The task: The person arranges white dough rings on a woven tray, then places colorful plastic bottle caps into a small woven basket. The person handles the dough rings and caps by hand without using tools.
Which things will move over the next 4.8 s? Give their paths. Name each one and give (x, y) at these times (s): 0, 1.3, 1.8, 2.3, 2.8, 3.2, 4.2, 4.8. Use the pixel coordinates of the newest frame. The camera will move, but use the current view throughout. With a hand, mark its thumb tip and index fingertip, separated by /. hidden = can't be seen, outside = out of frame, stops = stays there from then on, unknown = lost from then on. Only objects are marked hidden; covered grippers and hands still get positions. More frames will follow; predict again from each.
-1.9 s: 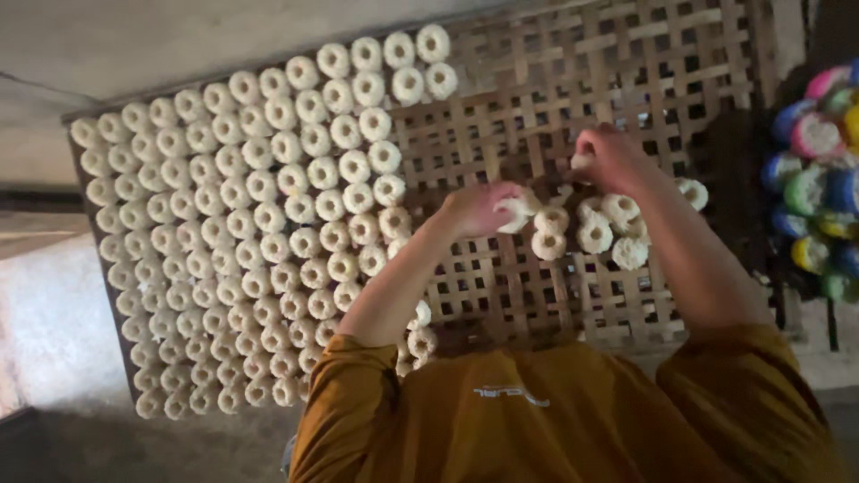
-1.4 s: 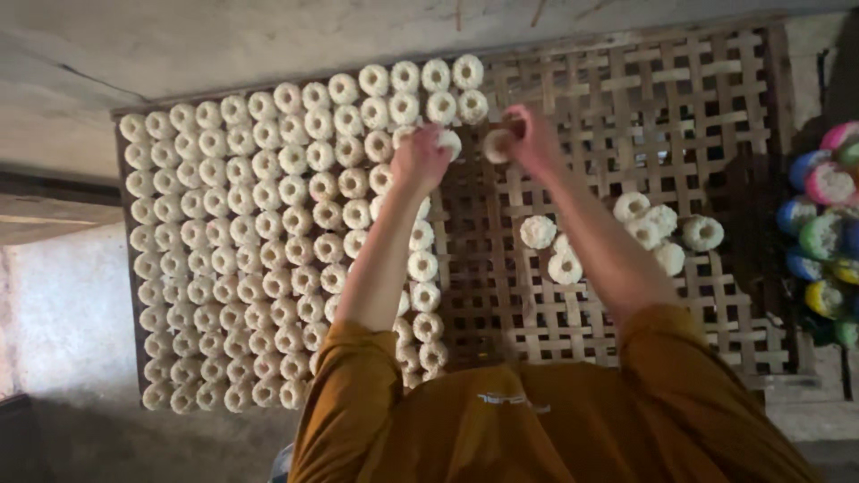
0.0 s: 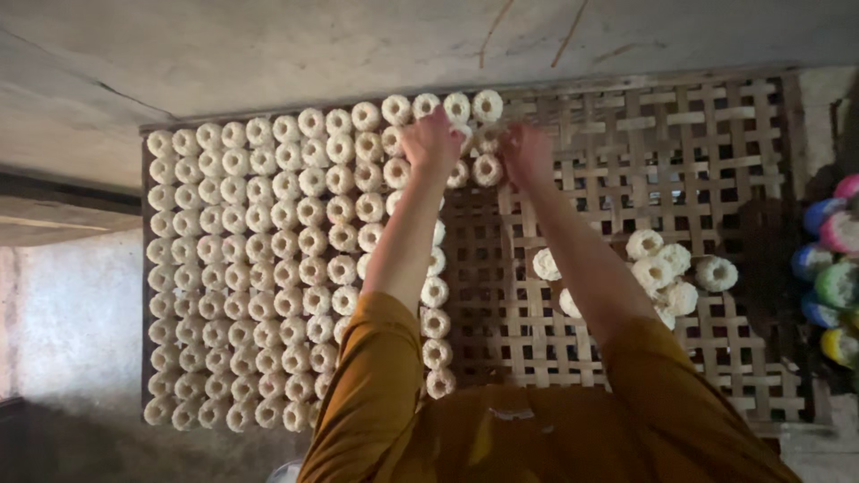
white dough ring: (546, 264) (546, 264) (491, 259) (470, 213) (464, 198) stops
white dough ring: hidden (583, 278) (579, 237) (502, 199) (489, 199) stops
white dough ring: (570, 302) (570, 302) (570, 302) (570, 302) (570, 302) (570, 302) (461, 233) (465, 237)
white dough ring: (624, 301) (624, 301) (624, 301) (624, 301) (624, 301) (624, 301) (494, 233) (493, 231)
left hand: (459, 133)/(442, 121) (526, 254)/(524, 226) (499, 262)/(501, 246) (468, 214)/(459, 211) (461, 199)/(451, 186) (515, 244)/(516, 233) (458, 233)/(450, 216) (470, 235)/(466, 226)
right hand: (496, 138)/(505, 128) (581, 255)/(579, 253) (579, 242)/(588, 221) (505, 193)/(518, 179) (490, 193)/(504, 189) (572, 218)/(567, 210) (492, 223)/(509, 213) (570, 243)/(567, 221)

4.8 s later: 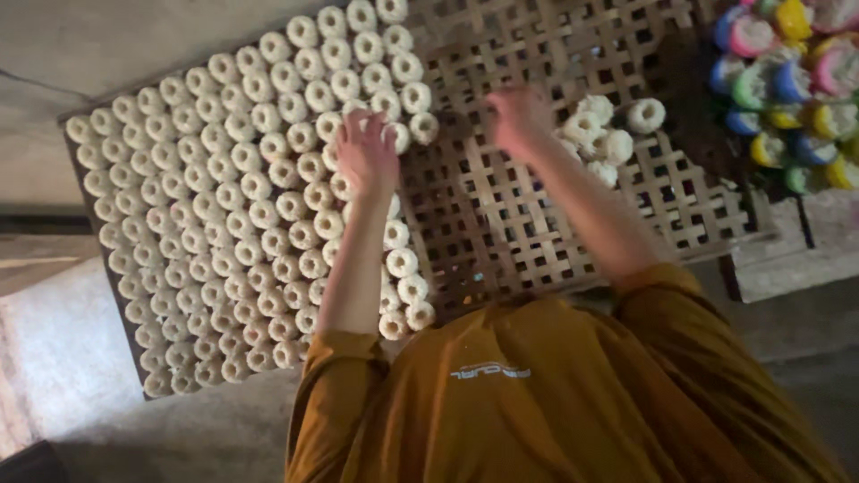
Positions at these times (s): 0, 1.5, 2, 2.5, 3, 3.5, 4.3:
white dough ring: hidden (564, 167) (564, 167) (564, 167) (465, 185) (414, 197) (414, 195)
white dough ring: (596, 110) (596, 110) (596, 110) (603, 105) (505, 160) (443, 191) (444, 187)
left hand: (394, 127)/(389, 120) (402, 166)/(395, 158) (393, 161)/(391, 159) (537, 160)/(534, 150) (472, 193)/(462, 182) (407, 198)/(394, 184) (525, 165)/(527, 151)
right hand: (499, 120)/(492, 100) (436, 149)/(448, 137) (431, 147)/(436, 141) (603, 93)/(614, 81) (515, 154)/(517, 135) (444, 181)/(454, 165) (647, 109)/(647, 97)

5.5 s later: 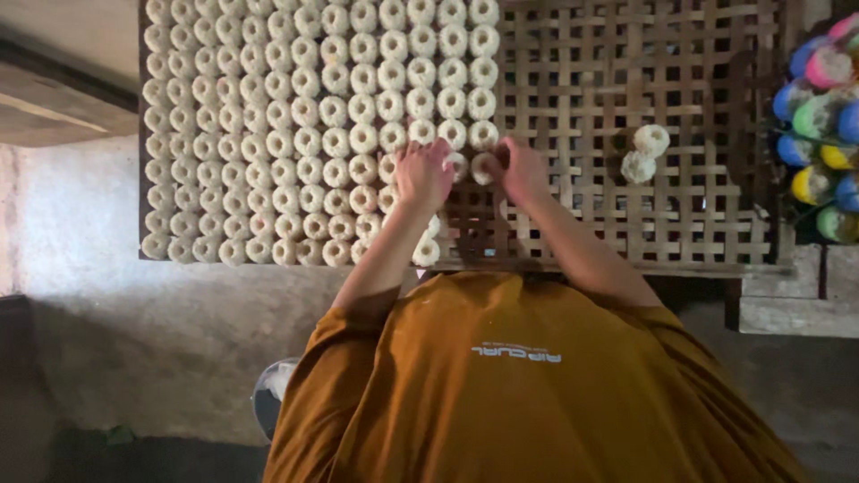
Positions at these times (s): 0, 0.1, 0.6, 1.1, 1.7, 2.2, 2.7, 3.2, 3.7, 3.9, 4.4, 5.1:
white dough ring: (638, 166) (638, 166) hidden hidden (495, 203) (459, 198) (453, 196) (466, 199) (466, 199) (466, 199) hidden hidden
white dough ring: (651, 140) (651, 140) (651, 140) (681, 154) (573, 186) (493, 198) (479, 193) (492, 195) (492, 195) (492, 195) hidden hidden
left hand: (448, 164)/(445, 153) (446, 163)/(442, 153) (457, 149)/(461, 139) (633, 182)/(636, 155) (503, 215)/(497, 192) (454, 194)/(449, 185) (450, 192)/(442, 185) (491, 196)/(491, 178) (651, 280)/(664, 213) (690, 224)/(695, 172) outside outside
right hand: (486, 159)/(498, 149) (485, 158)/(498, 151) (604, 120)/(606, 122) (684, 156)/(705, 142) (575, 184)/(585, 171) (497, 191)/(508, 182) (480, 183)/(490, 177) (538, 252)/(548, 226) (757, 405)/(779, 386) (843, 451)/outside outside outside

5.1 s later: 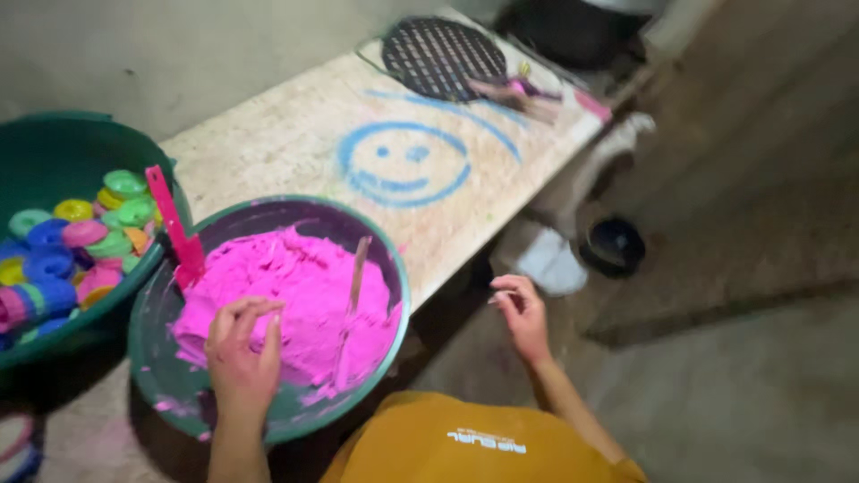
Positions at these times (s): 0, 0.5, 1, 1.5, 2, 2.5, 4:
round black woven basket: (444, 59) (444, 59) (444, 59) (450, 59) (442, 146) (440, 164) (437, 166)
wooden press with brass nozzle: (517, 94) (517, 94) (514, 87) (569, 65) (552, 73) (540, 92) hidden
green basin of pink dough: (271, 319) (271, 319) (271, 319) (271, 319) (271, 319) (271, 319) (290, 304)
green basin of colorful caps: (60, 248) (60, 248) (60, 248) (60, 248) (60, 248) (60, 248) (119, 178)
left hand: (282, 319)/(280, 301) (372, 238)/(364, 228) (480, 118)/(477, 108) (463, 92)/(463, 92) (492, 183)/(488, 180) (502, 201)/(490, 197) (269, 417)/(216, 435)
right hand: (500, 296)/(497, 287) (497, 166)/(496, 152) (533, 112)/(538, 85) (573, 97)/(582, 78) (560, 102)/(568, 83) (552, 117)/(565, 99) (242, 130)/(239, 128)

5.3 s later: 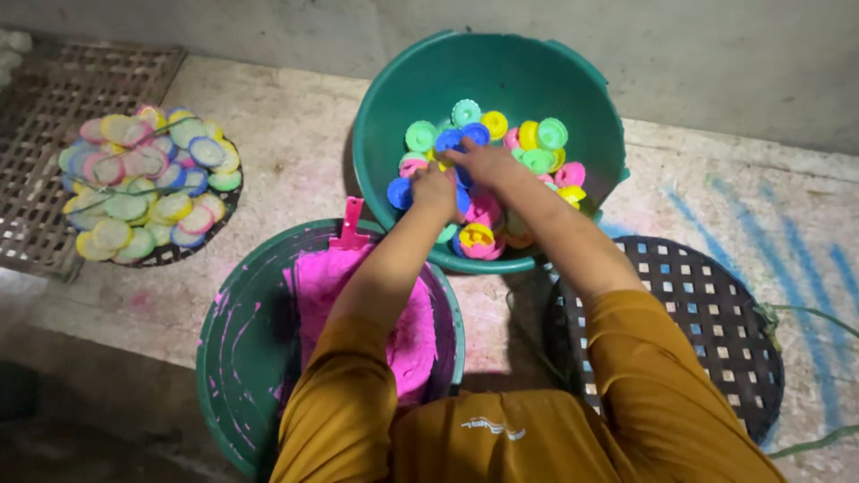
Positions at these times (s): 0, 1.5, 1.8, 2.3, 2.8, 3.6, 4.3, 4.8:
pink plastic cap: hidden (666, 414) (666, 414) (666, 414) (666, 414) (661, 418) (607, 390) (597, 386)
blue plastic cap: hidden (686, 339) (686, 339) (686, 339) (686, 339) (686, 339) (667, 295) (658, 290)
blue plastic cap: hidden hidden (608, 324) (597, 285) stops
blue plastic cap: hidden (613, 355) (578, 331) (571, 315) stops
blue plastic cap: hidden (619, 353) (585, 329) (575, 311) (589, 357) (573, 349) stops
green plastic cap: hidden (642, 356) (618, 316) (626, 261) stops
blue plastic cap: hidden hidden (627, 313) (634, 260) (660, 260) stops
pink plastic cap: hidden (652, 351) (639, 309) (647, 258) (679, 260) (619, 329) stops
pink plastic cap: hidden (644, 350) (632, 309) (641, 259) (672, 260) (661, 296) (633, 307) (633, 307)
left hand: (459, 224)/(447, 172) (658, 387)/(638, 305) (611, 357)/(587, 295) (605, 335)/(576, 285) (616, 384)/(606, 333) (680, 402)/(689, 382) (630, 366)/(640, 344) (665, 335)/(662, 275)
right hand: (471, 188)/(444, 158) (650, 346)/(645, 330) (644, 311)/(632, 308) (649, 267)/(648, 265) (693, 260)/(693, 255) (683, 295)/(687, 281) (680, 296)/(684, 284) (689, 287)/(699, 266)

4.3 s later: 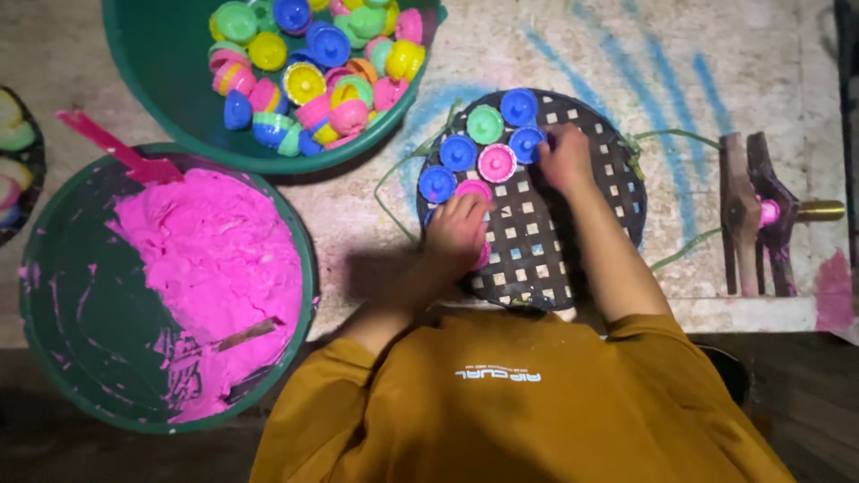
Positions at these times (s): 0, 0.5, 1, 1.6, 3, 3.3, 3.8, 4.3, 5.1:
yellow plastic cap: hidden hidden hidden (417, 16) (564, 152) stops
yellow plastic cap: hidden hidden hidden hidden (541, 181) (559, 161) (568, 113) stops
yellow plastic cap: hidden hidden hidden (358, 77) (541, 232) (541, 232) (541, 232) (541, 237) (573, 187)
blue plastic cap: hidden hidden hidden (346, 63) (538, 223) (538, 223) (538, 223) (538, 233) (619, 146)
pink plastic cap: hidden hidden hidden (339, 54) (534, 210) (534, 210) (534, 210) (530, 222) (536, 181)
left hand: (483, 226)/(489, 201) (504, 185)/(488, 122) (337, 131)/(329, 78) (368, 106)/(351, 47) (525, 187)/(527, 179) (546, 151)/(548, 147) (552, 141)/(555, 138) (527, 238)/(532, 217) (539, 199)/(551, 155)
right hand: (541, 143)/(545, 130) (531, 129)/(538, 104) (395, 107)/(373, 72) (425, 37)/(411, 15) (624, 119)/(626, 112) (621, 119)/(624, 112) (602, 156)/(609, 146) (530, 248)/(550, 187) (592, 164)/(636, 126)

